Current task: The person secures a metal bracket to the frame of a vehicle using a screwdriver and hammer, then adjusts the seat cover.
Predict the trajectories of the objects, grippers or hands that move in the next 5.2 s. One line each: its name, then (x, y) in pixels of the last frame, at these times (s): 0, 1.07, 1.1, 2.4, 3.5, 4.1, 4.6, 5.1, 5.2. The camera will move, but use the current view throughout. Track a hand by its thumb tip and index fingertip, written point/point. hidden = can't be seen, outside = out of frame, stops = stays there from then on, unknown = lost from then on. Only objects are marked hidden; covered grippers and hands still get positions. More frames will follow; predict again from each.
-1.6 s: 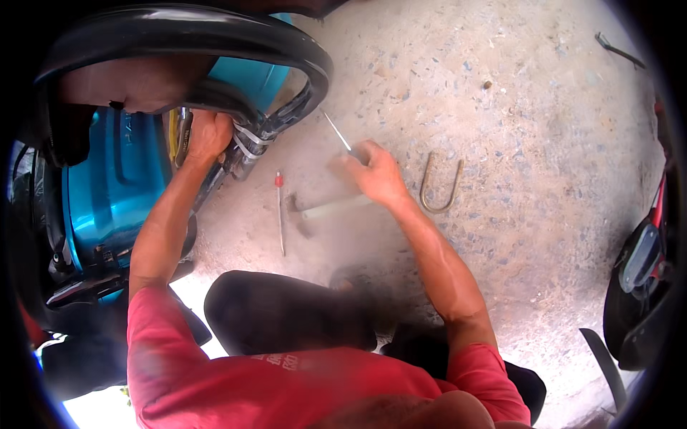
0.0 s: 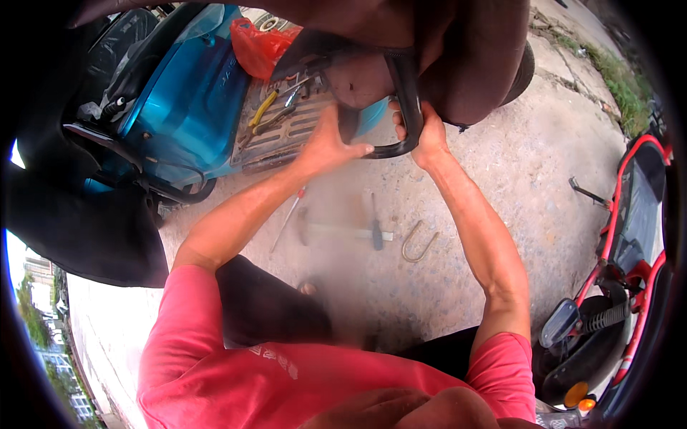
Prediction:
curved black metal tube: (409, 139) (429, 142) (430, 142) (425, 141) (403, 146) (400, 147) (399, 147) (403, 146) (405, 148)
brown vinyl cover: (462, 54) (462, 54) (462, 54) outside outside outside outside outside outside
left hand: (365, 146)/(338, 103) (386, 125)/(351, 100) (386, 125)/(351, 100) (443, 82)/(423, 56) (358, 62)/(336, 32) (354, 57)/(342, 28) (344, 50)/(331, 31) (349, 44)/(342, 36) (337, 35)/(326, 27)
right hand: (418, 102)/(395, 106) (430, 97)/(411, 105) (431, 96)/(411, 105) (448, 88)/(434, 76) (418, 86)/(398, 102) (411, 84)/(394, 104) (412, 85)/(389, 106) (373, 97)/(378, 64) (372, 98)/(378, 61)

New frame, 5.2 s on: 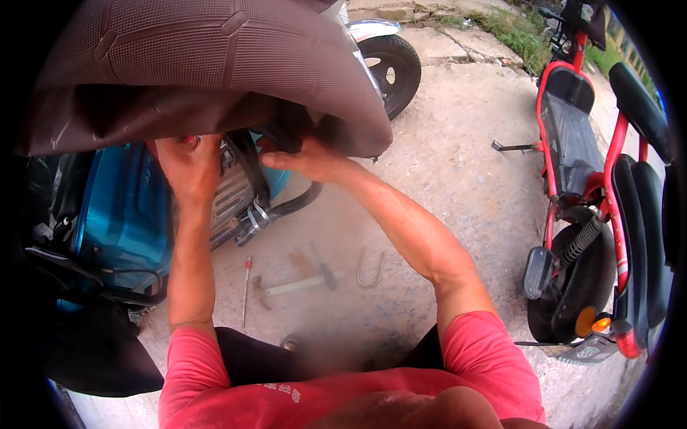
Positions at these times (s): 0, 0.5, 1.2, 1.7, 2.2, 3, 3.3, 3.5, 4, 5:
brown vinyl cover: (220, 70) (217, 62) (224, 69) (218, 68) (199, 87) (265, 95) stops
left hand: (218, 115)/(208, 109) (262, 130)/(234, 106) (263, 125)/(235, 117) (271, 126)/(251, 121) (287, 128)/(251, 115) (280, 148)/(226, 114) (267, 145)/(230, 119) (224, 133)/(241, 119) (251, 125)/(262, 124) (245, 278)/(246, 275)
right hand: (264, 161)/(262, 123) (266, 167)/(258, 127) (256, 170)/(249, 145) (260, 168)/(254, 140) (272, 161)/(269, 136) (283, 156)/(261, 126) (284, 155)/(264, 122) (285, 156)/(265, 120) (294, 151)/(278, 114) (306, 143)/(285, 110)

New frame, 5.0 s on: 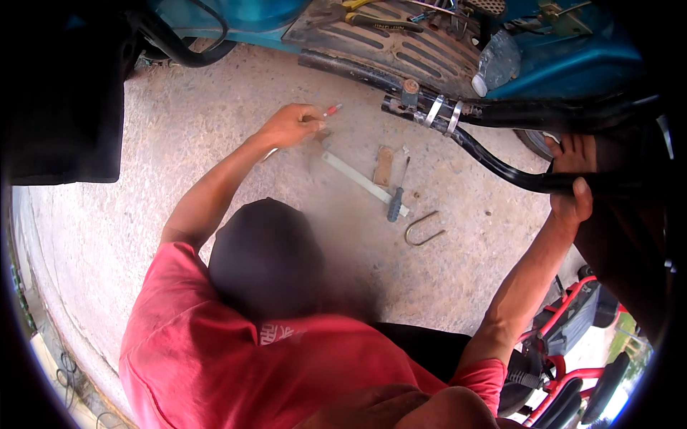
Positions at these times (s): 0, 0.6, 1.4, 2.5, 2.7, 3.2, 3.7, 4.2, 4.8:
thin metal file with red collar: (308, 125) (326, 124) (387, 17) (431, 49) (450, 16) (461, 6) (512, 3) (472, 24) (485, 13)
left hand: (322, 126)/(322, 121) (325, 128)/(328, 117) outside (411, 32)/(452, 56) outside/(455, 11) outside outside outside/(470, 18) outside
right hand: (580, 182)/(575, 113) (581, 186)/(577, 114) (580, 187)/(576, 119) (585, 191)/(583, 124) (585, 191)/(584, 125) (586, 187)/(584, 123) (587, 185)/(585, 125) (585, 186)/(585, 124) (579, 187)/(579, 123)

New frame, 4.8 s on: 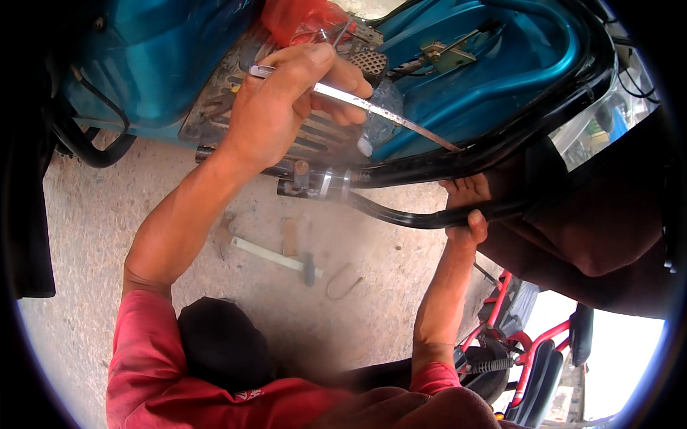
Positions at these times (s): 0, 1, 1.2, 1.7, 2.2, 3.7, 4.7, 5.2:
thin metal file with red collar: (367, 106) (406, 74) (399, 77) (380, 147) (359, 164) (348, 149) (395, 186) (397, 156)
left hand: (316, 48)/(348, 85) outside/(374, 23) outside/(365, 21) (347, 109)/(361, 143) (372, 145)/(383, 162) (299, 100)/(325, 135) (376, 222)/(367, 228) (359, 180)/(346, 184)

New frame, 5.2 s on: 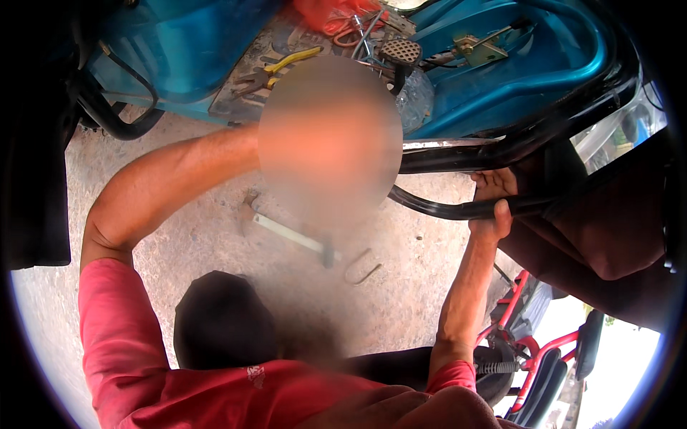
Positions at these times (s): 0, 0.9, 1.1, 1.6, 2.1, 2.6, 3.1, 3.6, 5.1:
thin metal file with red collar: (426, 143) (431, 92) (437, 86) (371, 60) (316, 193) (291, 264) stops
metal U-bolt: (362, 267) (362, 267) (362, 267) (362, 267) (362, 267) (362, 267) (365, 276) (413, 148) (446, 144)
left hand: (389, 161)/(375, 165) (411, 87)/(377, 63) (416, 75)/(386, 51) (295, 64)/(252, 65) (267, 280)/(261, 271) (337, 283)/(344, 280) (354, 281)/(356, 276) (363, 122)/(379, 128) (437, 125)/(446, 120)
right hand: (503, 206)/(497, 157) (503, 205)/(503, 163) (502, 205)/(501, 171) (493, 195)/(490, 168) (501, 191)/(491, 163) (504, 202)/(492, 165) (505, 206)/(492, 167) (510, 212)/(495, 171) (511, 206)/(511, 152)

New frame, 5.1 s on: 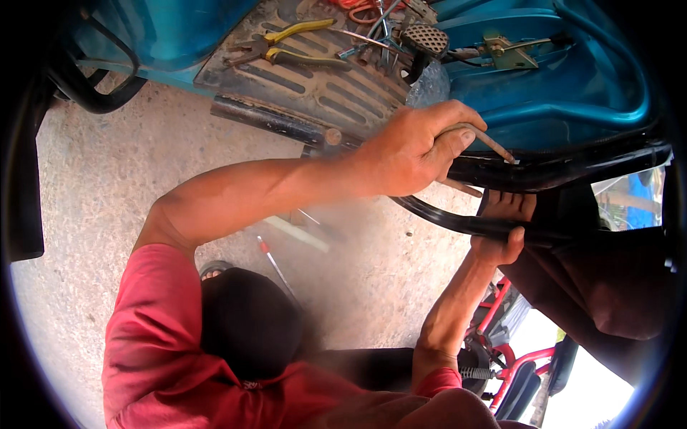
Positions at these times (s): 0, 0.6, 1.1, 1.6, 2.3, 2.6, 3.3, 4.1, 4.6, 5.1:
thin metal file with red collar: (278, 270) (278, 270) (270, 254) (267, 246) (338, 174) (433, 165) (464, 153) (460, 179) (463, 199) (442, 190)
metal U-bolt: (470, 157) (453, 159) hidden hidden (298, 264) stops
left hand: (467, 135)/(476, 130) (442, 124)/(454, 124) (291, 257)/(296, 243) (265, 258)/(282, 249) (272, 204)/(277, 194) (368, 137)/(366, 126) (422, 127)/(395, 127) (421, 175)/(399, 185) (427, 200)/(400, 213) (428, 196)/(407, 206)
right hand: (522, 232)/(529, 172) (522, 232)/(522, 174) (519, 224)/(515, 169) (517, 227)/(512, 169) (515, 229)/(512, 173) (517, 231)/(511, 172) (515, 232)/(511, 172) (517, 236)/(515, 172) (517, 232)/(515, 173) (520, 230)/(508, 187)

